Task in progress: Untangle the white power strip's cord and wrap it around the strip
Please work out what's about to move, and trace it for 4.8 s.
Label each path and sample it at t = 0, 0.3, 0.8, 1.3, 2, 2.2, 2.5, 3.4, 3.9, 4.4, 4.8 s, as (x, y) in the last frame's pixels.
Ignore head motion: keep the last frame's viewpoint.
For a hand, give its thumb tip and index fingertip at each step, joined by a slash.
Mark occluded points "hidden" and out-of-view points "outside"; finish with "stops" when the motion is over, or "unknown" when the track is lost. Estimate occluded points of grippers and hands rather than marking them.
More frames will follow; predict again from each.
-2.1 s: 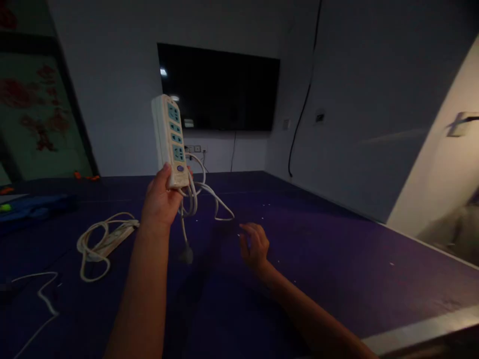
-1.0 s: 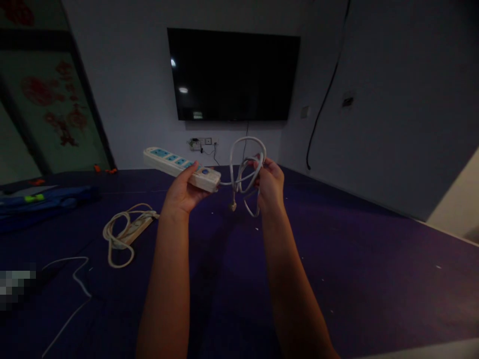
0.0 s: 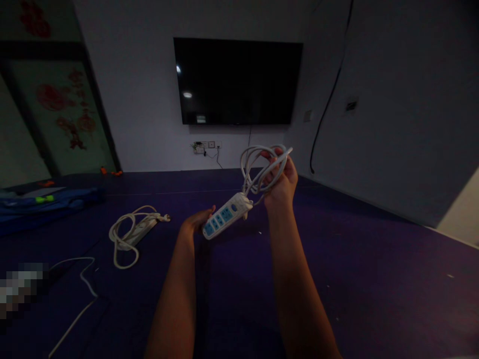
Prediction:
white power strip with blue sockets: (227, 215) (253, 238) (242, 243) (229, 251) (208, 239) (210, 239) (217, 241) (218, 240) (221, 242) (225, 245) (219, 238)
right hand: (273, 158)/(273, 146) (261, 159)/(262, 148) (245, 162)/(241, 155) (237, 168)/(231, 166) (241, 169)/(243, 178) (250, 163)/(249, 172) (263, 159)/(259, 166) (265, 157)/(258, 161) (267, 161)/(259, 164) (257, 169)/(253, 169) (264, 177)/(264, 180)

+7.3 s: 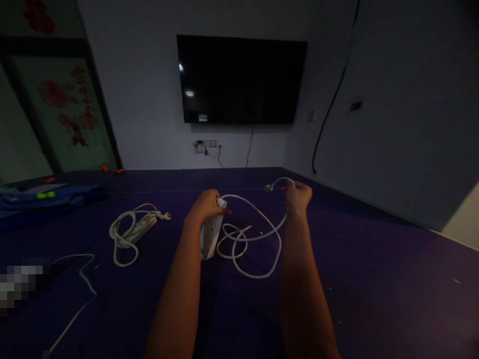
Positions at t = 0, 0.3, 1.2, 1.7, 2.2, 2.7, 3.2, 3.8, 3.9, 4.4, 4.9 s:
white power strip with blue sockets: (212, 229) (198, 205) (198, 188) (210, 210) (212, 211) (231, 187) (235, 179) (151, 161) (128, 162) (165, 156) (195, 163)
left hand: (229, 213)/(221, 201) (201, 183)/(184, 181) (181, 164)/(174, 171) unknown
right hand: (287, 184)/(282, 186) (324, 204)/(317, 201) (290, 184)/(296, 182) (212, 177)/(205, 173) (218, 175)/(219, 180) (236, 169)/(237, 168) unknown

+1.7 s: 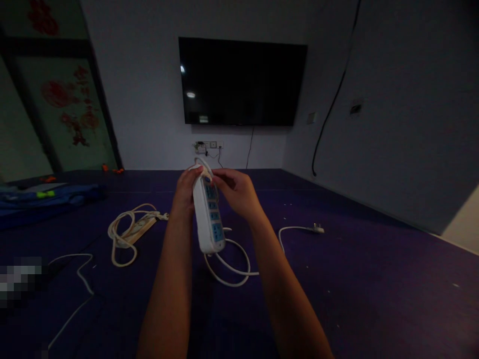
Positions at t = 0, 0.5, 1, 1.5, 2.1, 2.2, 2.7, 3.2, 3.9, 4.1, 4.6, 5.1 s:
white power strip with blue sockets: (209, 210) (211, 211) (230, 188) (234, 180) (150, 161) (128, 162) (164, 157) (194, 163) (218, 176) (220, 175) (220, 189) (224, 222)
right hand: (211, 178)/(204, 174) (217, 176)/(218, 181) (236, 170)/(236, 169) unknown

